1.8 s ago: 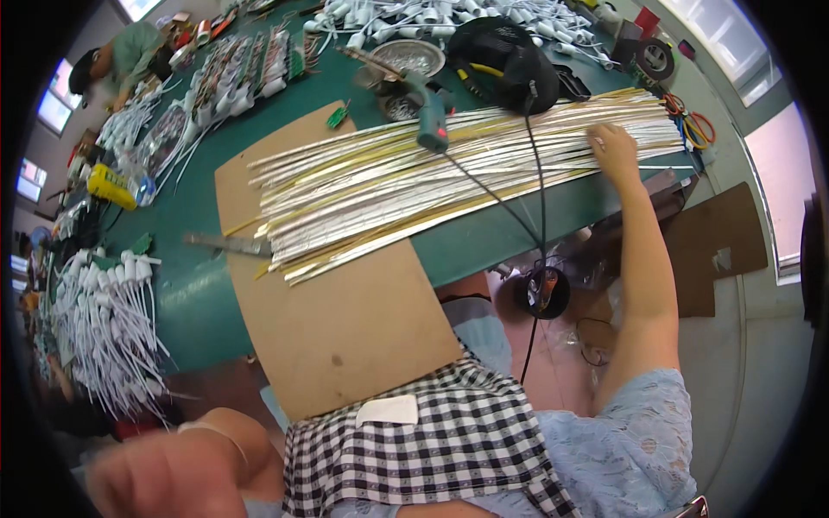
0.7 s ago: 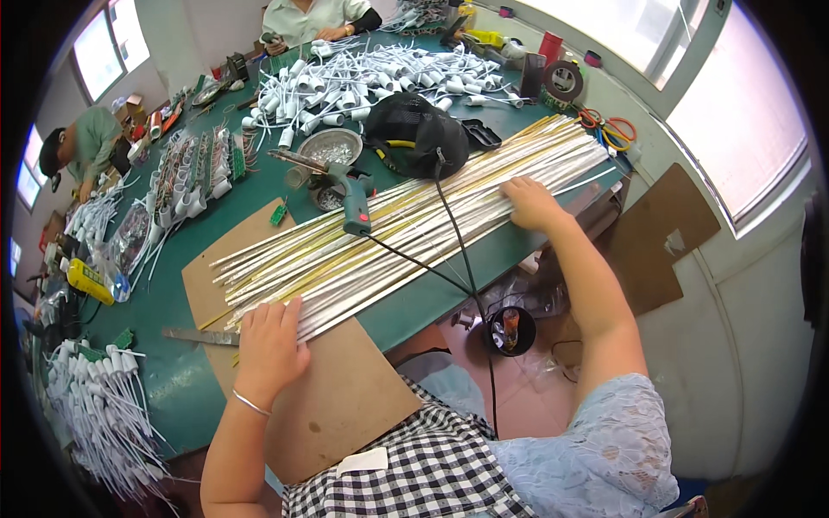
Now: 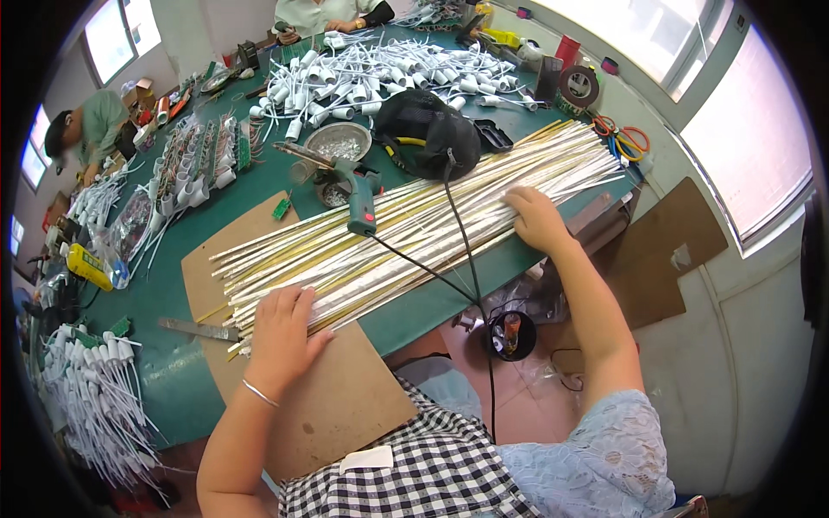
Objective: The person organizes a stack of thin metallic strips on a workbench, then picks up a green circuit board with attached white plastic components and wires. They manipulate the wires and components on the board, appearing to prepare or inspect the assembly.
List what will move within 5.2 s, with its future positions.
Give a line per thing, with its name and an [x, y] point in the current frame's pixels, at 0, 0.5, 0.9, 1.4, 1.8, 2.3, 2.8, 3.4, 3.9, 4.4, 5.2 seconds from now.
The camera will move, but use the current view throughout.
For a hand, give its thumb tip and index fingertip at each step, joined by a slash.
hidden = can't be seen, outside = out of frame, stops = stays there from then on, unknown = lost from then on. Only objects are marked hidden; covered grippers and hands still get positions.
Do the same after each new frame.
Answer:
small bunch of thin metallic strips: [425, 259] [428, 278] [435, 277] [435, 278] [443, 284] [466, 264] [470, 260] [461, 266] [464, 264] [470, 274] [375, 338]
large pile of white and gold metallic strips: [408, 227] [405, 227] [405, 230] [405, 230] [405, 230] [423, 206] [423, 204] [406, 205] stops
left hand: [326, 337]/[309, 291] [345, 335]/[328, 297] [370, 345]/[356, 314] [381, 338]/[364, 293] [390, 349]/[375, 309] [371, 340]/[361, 306] [368, 345]/[357, 307] [361, 350]/[350, 305] [348, 365]/[340, 321] [312, 401]/[299, 359] [258, 404]/[238, 361]
right hand: [517, 211]/[506, 196] [509, 208]/[502, 198] [506, 212]/[508, 205] [488, 215]/[494, 213] [491, 221]/[489, 215] [504, 197]/[508, 196] [530, 174]/[533, 170] [497, 186]/[505, 165] [387, 346]/[344, 307] [383, 340]/[360, 327] [395, 353]/[358, 310]

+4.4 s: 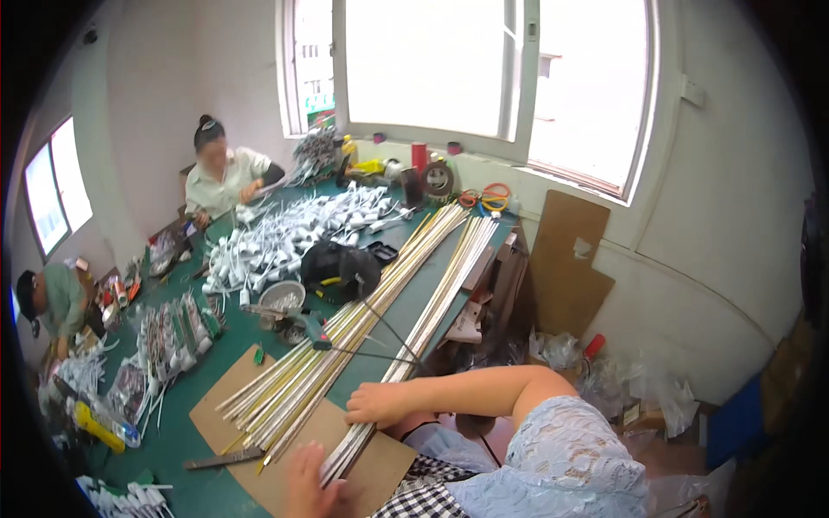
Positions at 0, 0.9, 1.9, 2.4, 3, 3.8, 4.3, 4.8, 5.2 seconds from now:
small bunch of thin metallic strips: [412, 350] [369, 416] [352, 410] [354, 412] [359, 414] stops
left hand: [340, 482]/[318, 447] [298, 486]/[272, 464] [328, 495]/[318, 488] [328, 496]/[323, 493] [334, 499]/[328, 498] outside/[346, 489] [320, 485]/[311, 478] [325, 490]/[320, 489] [360, 512]/[332, 480]
right hand: [376, 425]/[355, 421] [387, 424]/[347, 402] [372, 434]/[365, 431] [372, 432]/[367, 428] [371, 429]/[371, 427] [408, 481]/[375, 452] [361, 434]/[354, 429] [364, 434]/[361, 430] [388, 456]/[366, 444]

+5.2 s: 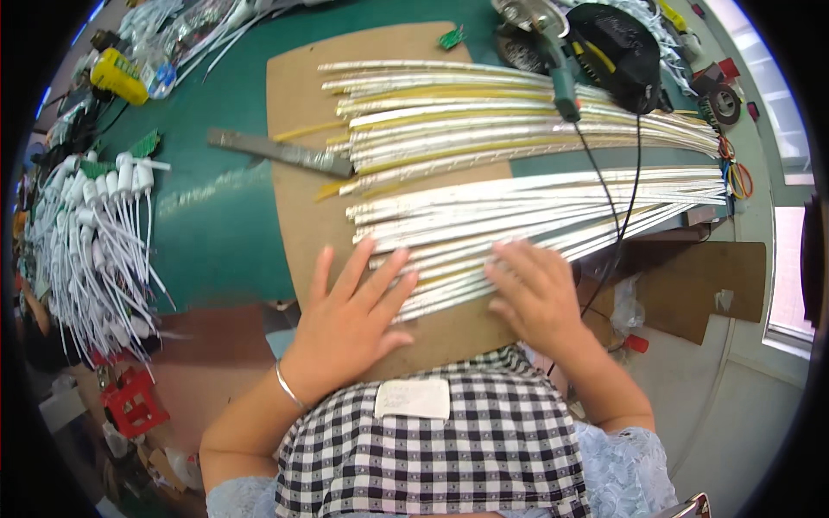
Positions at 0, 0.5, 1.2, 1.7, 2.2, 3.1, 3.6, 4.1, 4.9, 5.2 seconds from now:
small bunch of thin metallic strips: [518, 231] [525, 221] [543, 223] [551, 219] [525, 232] [522, 231] stops
left hand: [402, 337]/[409, 275] [395, 300]/[396, 291] [391, 309]/[389, 301] [383, 287]/[383, 279] [386, 284]/[378, 276] [383, 260]/[384, 256] [384, 280]/[380, 270] [419, 350]/[408, 268] [401, 320]/[392, 265] [376, 263]/[377, 259]
right hand: [498, 297]/[496, 268] [499, 278]/[495, 270] [494, 288]/[489, 273] [492, 292]/[485, 276] [478, 302]/[484, 238] [490, 311]/[495, 274] [484, 285]/[487, 228] [482, 310]/[482, 233] [467, 315]/[463, 244] [471, 325]/[466, 256]

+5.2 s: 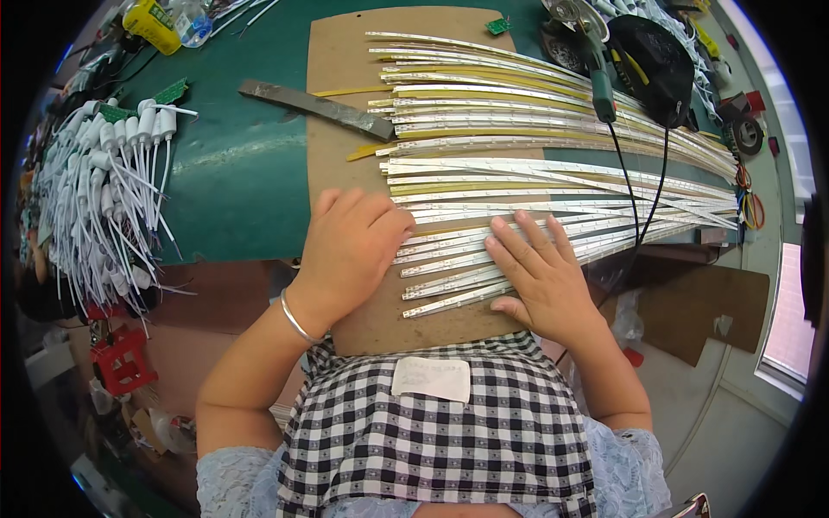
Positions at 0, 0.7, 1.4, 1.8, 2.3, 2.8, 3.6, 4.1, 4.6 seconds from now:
small bunch of thin metallic strips: [547, 218] [568, 215] [543, 218] [552, 214] [533, 216] [537, 217] [546, 218] [543, 219] [539, 221]
left hand: [402, 233]/[404, 228] [393, 245]/[391, 239] [399, 240]/[408, 230] [389, 255]/[406, 228] unknown
right hand: [488, 308]/[491, 238] [478, 312]/[479, 250] [488, 306]/[488, 250] [476, 290]/[491, 218] [492, 296]/[493, 240] [516, 270]/[516, 262] [507, 258]/[514, 251] [506, 262]/[511, 248] [471, 275]/[482, 205]

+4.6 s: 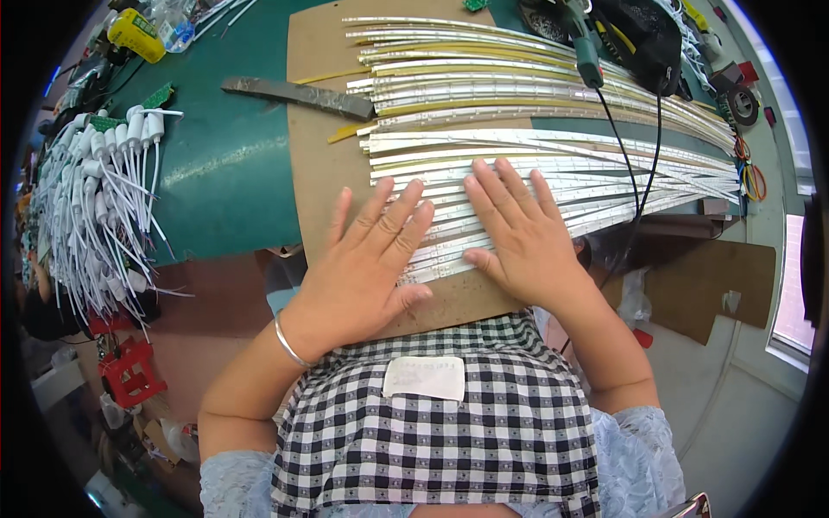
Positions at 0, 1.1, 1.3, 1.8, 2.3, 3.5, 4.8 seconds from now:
small bunch of thin metallic strips: [531, 190] [549, 192] [548, 189] [543, 194] [542, 189] [543, 189] [550, 188]
right hand: [464, 253]/[471, 179] [473, 252]/[472, 189] [503, 162]/[498, 137] [511, 200]/[504, 166] [508, 251]/[507, 188] [521, 179]/[511, 160] [526, 172]/[525, 164]

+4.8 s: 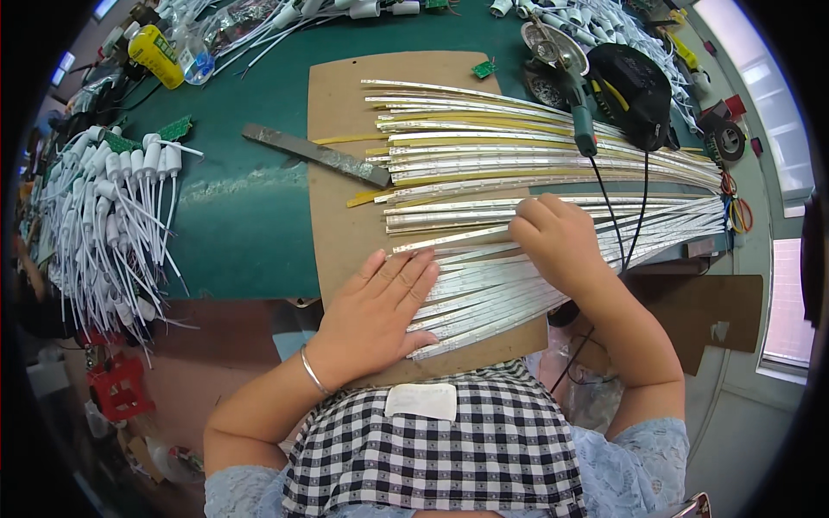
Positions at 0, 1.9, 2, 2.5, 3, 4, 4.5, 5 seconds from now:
small bunch of thin metallic strips: [544, 253] [539, 255] [540, 252] [538, 251] [539, 248] [536, 254] [581, 231] [551, 244]
left hand: [431, 340]/[432, 267] [410, 347]/[413, 271] [440, 326]/[438, 247] [446, 334]/[436, 257] [448, 330]/[445, 254] [441, 311]/[434, 233] [418, 308]/[411, 233] [421, 306]/[419, 231]
right hand: [523, 236]/[522, 230] [506, 285]/[519, 233] [505, 283]/[518, 232] [516, 230]/[509, 212] [520, 240]/[514, 228] [491, 269]/[499, 217] [486, 217]/[484, 210] [496, 221]/[496, 219]

